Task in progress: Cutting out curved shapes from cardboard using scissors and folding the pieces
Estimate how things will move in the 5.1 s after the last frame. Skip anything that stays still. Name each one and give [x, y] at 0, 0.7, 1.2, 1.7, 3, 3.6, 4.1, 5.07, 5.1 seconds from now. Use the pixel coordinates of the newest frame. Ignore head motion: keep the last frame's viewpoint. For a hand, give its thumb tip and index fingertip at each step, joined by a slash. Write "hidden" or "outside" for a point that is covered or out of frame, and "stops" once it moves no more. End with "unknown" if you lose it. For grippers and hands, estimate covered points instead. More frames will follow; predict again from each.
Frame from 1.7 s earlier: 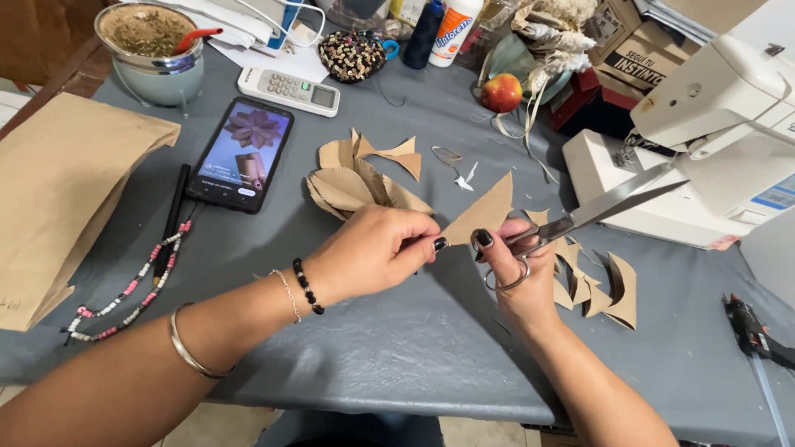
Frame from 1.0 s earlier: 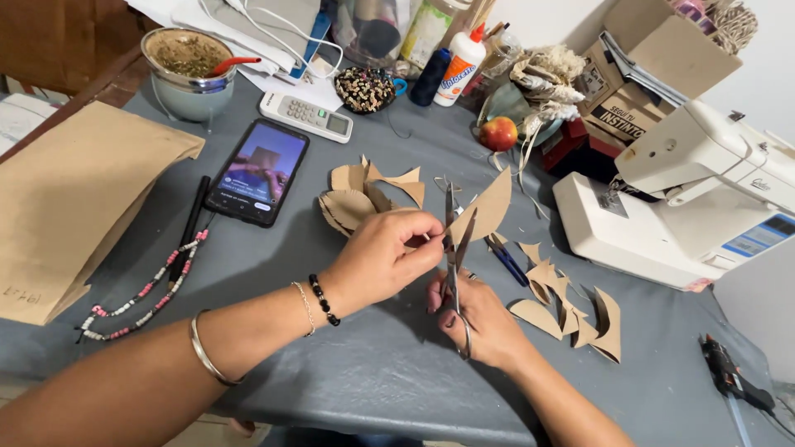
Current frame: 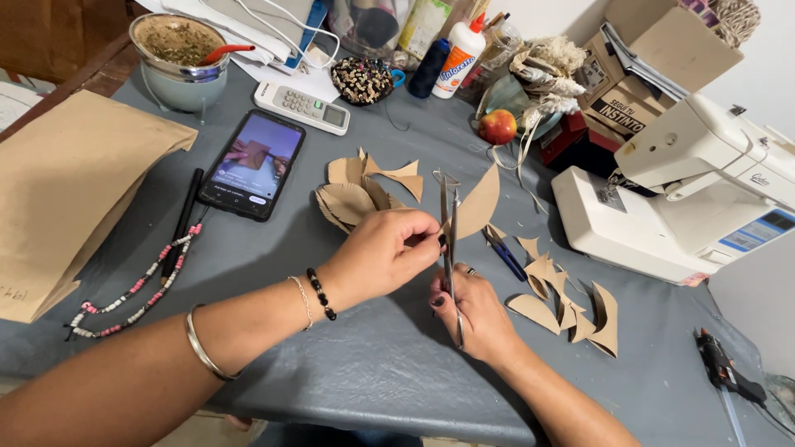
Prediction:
right hand: [433, 295]/[434, 302] [447, 312]/[436, 308] [441, 309]/[432, 307] [441, 304]/[436, 306] [435, 295]/[436, 304] [448, 319]/[438, 312] [442, 304]/[437, 308] [447, 314]/[437, 305] [447, 315]/[437, 305]

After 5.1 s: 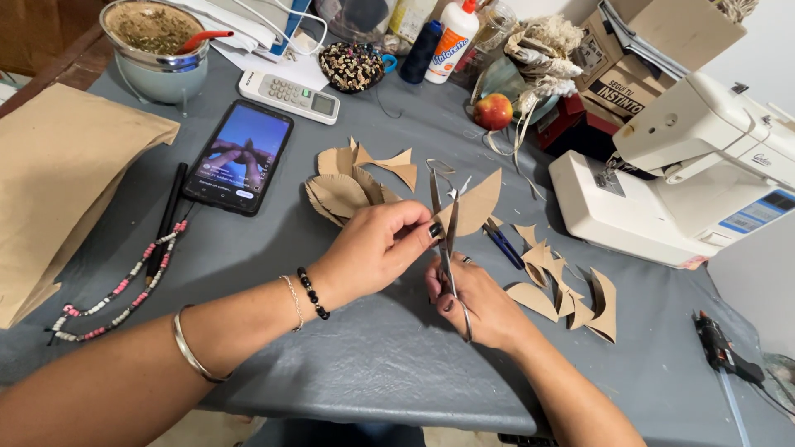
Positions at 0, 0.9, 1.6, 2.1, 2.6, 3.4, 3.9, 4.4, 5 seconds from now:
folded half-leaf cardboard piece: [473, 207] [462, 196] [467, 202] [467, 201] [461, 198] [463, 206] [463, 203] [459, 207] [456, 201]
left hand: [426, 230]/[425, 238] [425, 216]/[428, 227] stops
right hand: [442, 307]/[434, 297] [437, 304]/[433, 301] [436, 299]/[435, 298] [431, 287]/[433, 294] [438, 297]/[432, 297] [429, 289]/[431, 294] [439, 298]/[431, 298] [429, 289]/[433, 295] [431, 304]/[430, 298]

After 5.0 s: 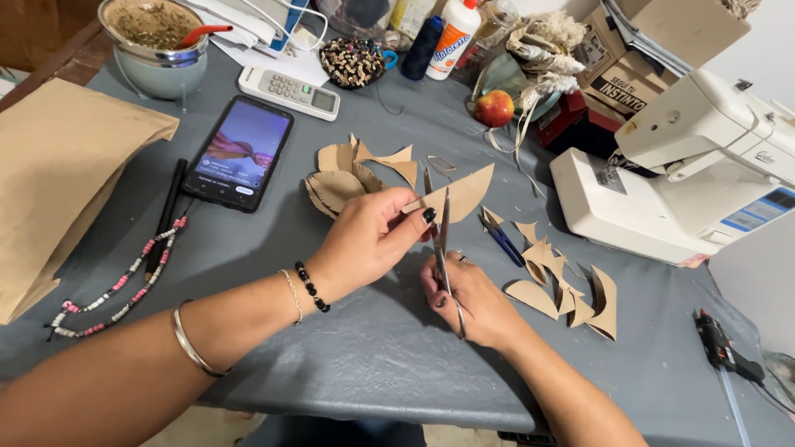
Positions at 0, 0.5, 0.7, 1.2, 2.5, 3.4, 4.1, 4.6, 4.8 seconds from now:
right hand: [432, 301]/[430, 296] [439, 295]/[437, 299] [438, 299]/[435, 297] [430, 281]/[432, 292] [428, 288]/[433, 296] [426, 283]/[424, 296] [433, 289]/[430, 301] [426, 285]/[428, 295] [427, 280]/[429, 299]

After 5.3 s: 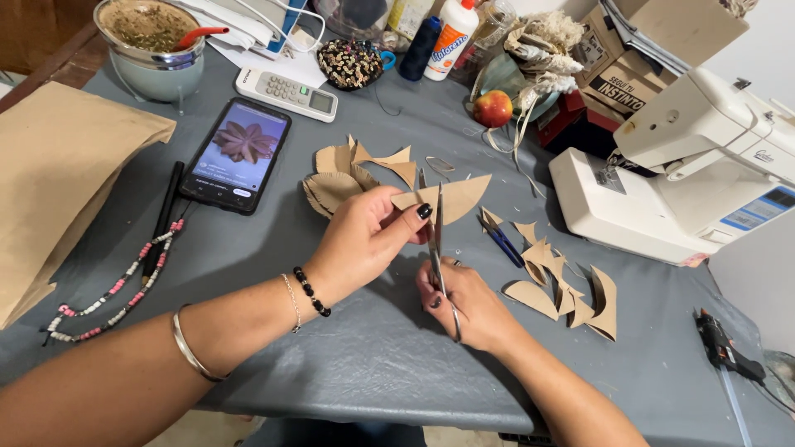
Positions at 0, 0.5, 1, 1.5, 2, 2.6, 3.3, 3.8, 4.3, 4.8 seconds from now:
left hand: [430, 211]/[429, 218] [436, 215]/[436, 218] [434, 215]/[433, 217] [433, 210]/[430, 222] [436, 217]/[434, 226] [439, 212]/[436, 220] [442, 213]/[440, 225] [438, 212]/[436, 222] [443, 202]/[435, 221] [443, 214]/[430, 232]

